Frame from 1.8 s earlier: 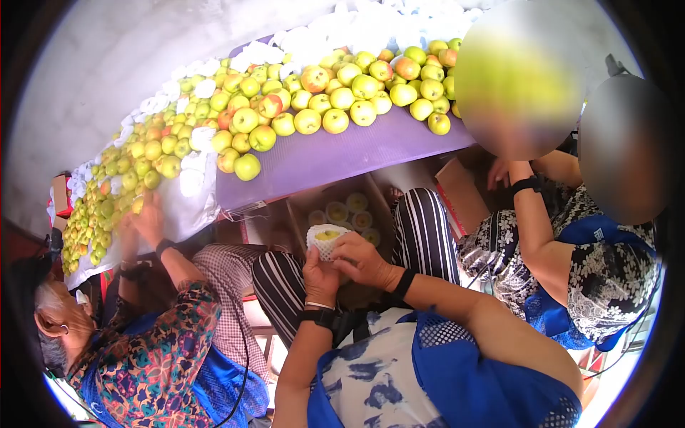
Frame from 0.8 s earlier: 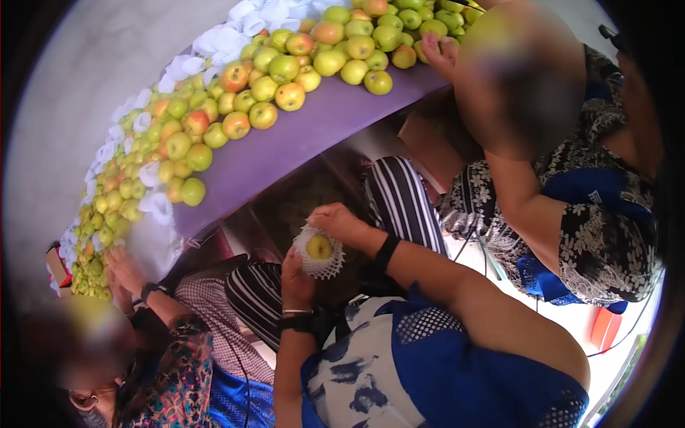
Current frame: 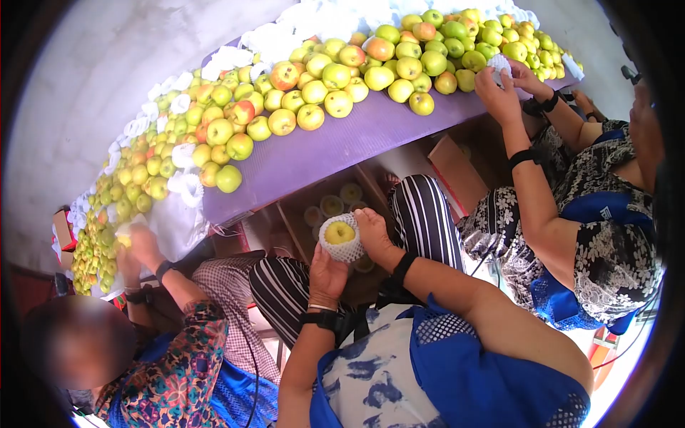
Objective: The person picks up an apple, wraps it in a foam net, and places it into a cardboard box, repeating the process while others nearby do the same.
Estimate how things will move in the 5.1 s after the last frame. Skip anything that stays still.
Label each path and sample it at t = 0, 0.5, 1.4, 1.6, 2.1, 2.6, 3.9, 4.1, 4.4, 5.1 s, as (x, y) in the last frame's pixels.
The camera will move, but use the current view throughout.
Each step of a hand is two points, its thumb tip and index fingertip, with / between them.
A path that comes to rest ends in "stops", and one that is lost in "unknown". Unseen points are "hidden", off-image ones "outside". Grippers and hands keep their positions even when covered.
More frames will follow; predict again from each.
yellow-green apple in white foam net: (340, 236) (426, 215) (179, 327) (188, 305) (287, 226) (361, 233) (372, 224) hidden hidden hidden
left hand: (326, 248)/(329, 230) (316, 247)/(329, 234) (327, 250)/(327, 239) (332, 254)/(323, 238) (309, 246)/(308, 243) (301, 247)/(307, 243) (322, 240)/(324, 237) (321, 241)/(329, 240) (319, 247)/(329, 251) (338, 256)/(344, 263)
right hand: (355, 213)/(352, 219) (350, 224)/(350, 225) (345, 244)/(338, 226) (344, 249)/(339, 229) (355, 210)/(356, 205) (380, 256)/(382, 254) (370, 259)/(370, 254) (351, 249)/(354, 246) (321, 259)/(319, 258) (339, 248)/(324, 263)

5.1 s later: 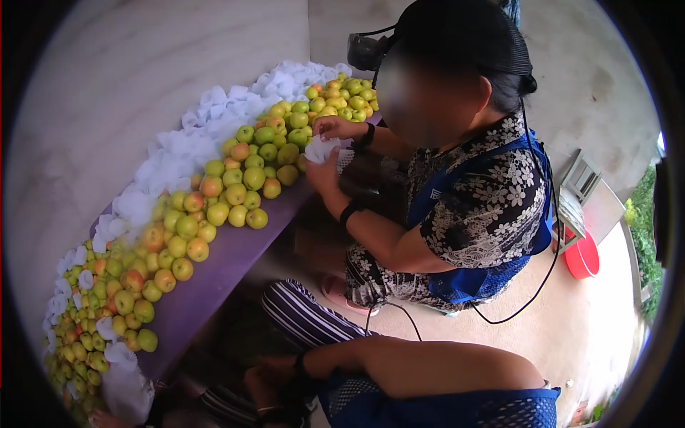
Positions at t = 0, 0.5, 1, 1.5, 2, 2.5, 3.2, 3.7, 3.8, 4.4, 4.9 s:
white foam net sleeve: (124, 358) (124, 358) (124, 358) (124, 358) (124, 358) (124, 358) (124, 358) (129, 355) (131, 355) (231, 368) (245, 365)
left hand: (257, 366)/(264, 370) (268, 372)/(269, 377) (267, 373)/(268, 373) outside unknown
right hand: (252, 360)/(249, 377) (264, 374)/(261, 374) (267, 372)/(268, 373) (262, 372)/(264, 372) (263, 367)/(266, 370) (261, 368)/(267, 372) (253, 367)/(257, 370) (225, 365)/(227, 367) (232, 368)/(234, 370) (251, 373)/(243, 362) (257, 372)/(252, 366)

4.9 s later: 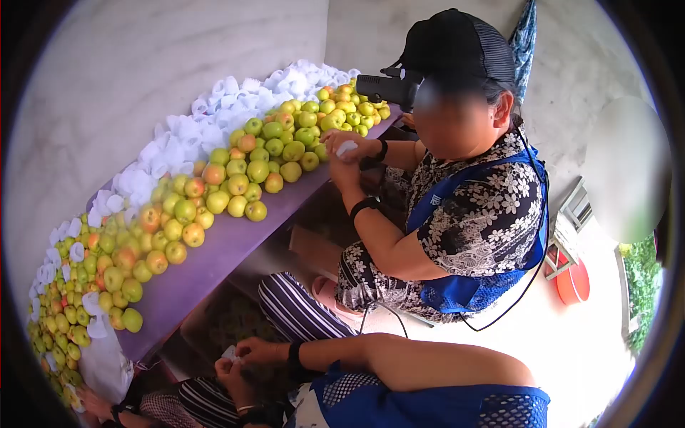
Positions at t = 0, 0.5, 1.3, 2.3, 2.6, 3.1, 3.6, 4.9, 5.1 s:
white foam net sleeve: (230, 354) (233, 356) (237, 356) (225, 347) (235, 355) (230, 346) (237, 368) hidden hidden
left hand: (238, 363)/(230, 360) (234, 366)/(232, 363) (236, 361)/(231, 358) (229, 358)/(226, 352) (236, 361)/(230, 356) (232, 360)/(234, 356) (230, 360)/(232, 352) (227, 365)/(243, 378) (227, 369)/(242, 383)
right hand: (241, 363)/(237, 357) (239, 348)/(237, 351) (242, 333)/(242, 334) (243, 352)/(241, 350) (240, 360)/(235, 354) (235, 343)/(230, 340) (255, 376)/(247, 373) (258, 383)/(256, 377) (253, 386)/(253, 381)

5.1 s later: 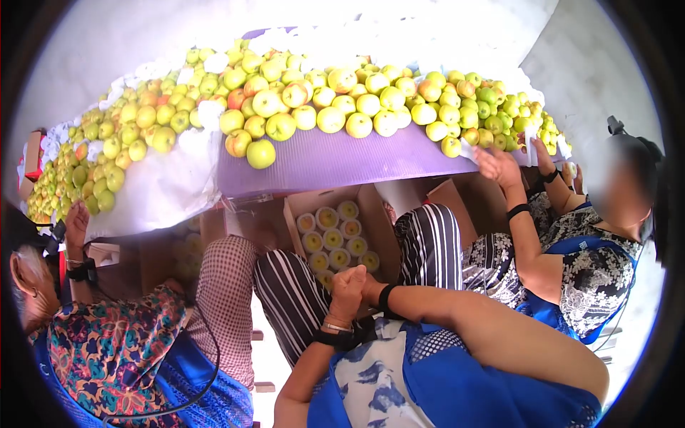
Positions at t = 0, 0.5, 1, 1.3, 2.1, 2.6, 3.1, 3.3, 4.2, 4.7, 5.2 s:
white foam net sleeve: hidden (348, 264) (356, 269) (359, 264) (358, 250) (356, 251) (339, 254) (338, 256) (345, 257) (348, 249) (348, 252)
red-blushed yellow apple: (341, 79) (341, 79) (341, 79) (341, 79) (341, 79) (345, 144) (366, 238) (365, 245) (354, 253) (358, 248) (355, 254)
left hand: (360, 265)/(358, 287) (316, 253)/(340, 247) (347, 260)/(347, 258) (338, 256)/(339, 255) (340, 244)/(340, 244) (339, 246)/(338, 246) (336, 258)/(329, 257) (336, 260)/(329, 258) (338, 253)/(340, 254) (346, 256)/(345, 256) (346, 262)/(345, 261)
right hand: (339, 293)/(339, 288) (339, 281)/(339, 274) (360, 284)/(363, 272) (371, 209)/(372, 192) (299, 104)/(293, 81) (365, 122)/(335, 134) (385, 236)/(368, 227) (382, 245)/(363, 237) (363, 248)/(351, 247) (359, 257)/(359, 240) (360, 265)/(360, 243)

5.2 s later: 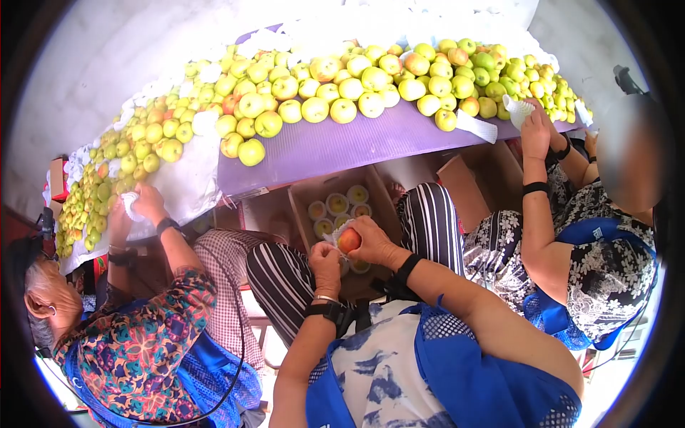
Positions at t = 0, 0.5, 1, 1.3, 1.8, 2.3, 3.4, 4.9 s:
left hand: (335, 249)/(334, 248) (322, 247)/(321, 246) (331, 245)/(329, 246) (339, 250)/(338, 251) (345, 246)/(337, 237) (338, 242)/(337, 235) (335, 244)/(330, 235) (334, 244)/(331, 236)
right hand: (350, 252)/(350, 230) (354, 238)/(348, 227) (352, 248)/(351, 232) (353, 243)/(358, 219) (352, 251)/(347, 228) (355, 232)/(351, 227) (359, 224)/(364, 218) (343, 249)/(339, 240)

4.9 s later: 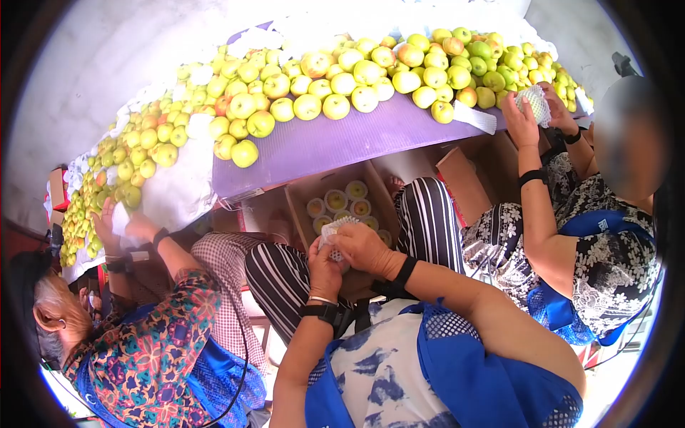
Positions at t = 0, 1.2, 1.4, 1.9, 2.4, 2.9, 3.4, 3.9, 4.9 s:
white foam net sleeve: (336, 240) (347, 244) (348, 241) (333, 235) (338, 254) (335, 244) (318, 222) (347, 271) (348, 284)
red-blushed yellow apple: (336, 241) (347, 241) (348, 240) (330, 231) (338, 251) (337, 242) (320, 220) (347, 271) (349, 284)
left hand: (331, 243)/(328, 235) (330, 244)/(334, 229) (329, 242)/(337, 228) (313, 238)/(323, 224) (314, 242)/(333, 236) (323, 239)/(329, 234) (315, 215)/(314, 213) (263, 210)/(271, 205) (276, 204)/(285, 208)
right hand: (339, 248)/(335, 240) (354, 219)/(349, 219) (354, 215)/(350, 219) (351, 227)/(347, 221) (350, 249)/(335, 227) (338, 243)/(328, 227) (323, 217)/(312, 210) (343, 269)/(346, 265) (346, 284)/(356, 279)

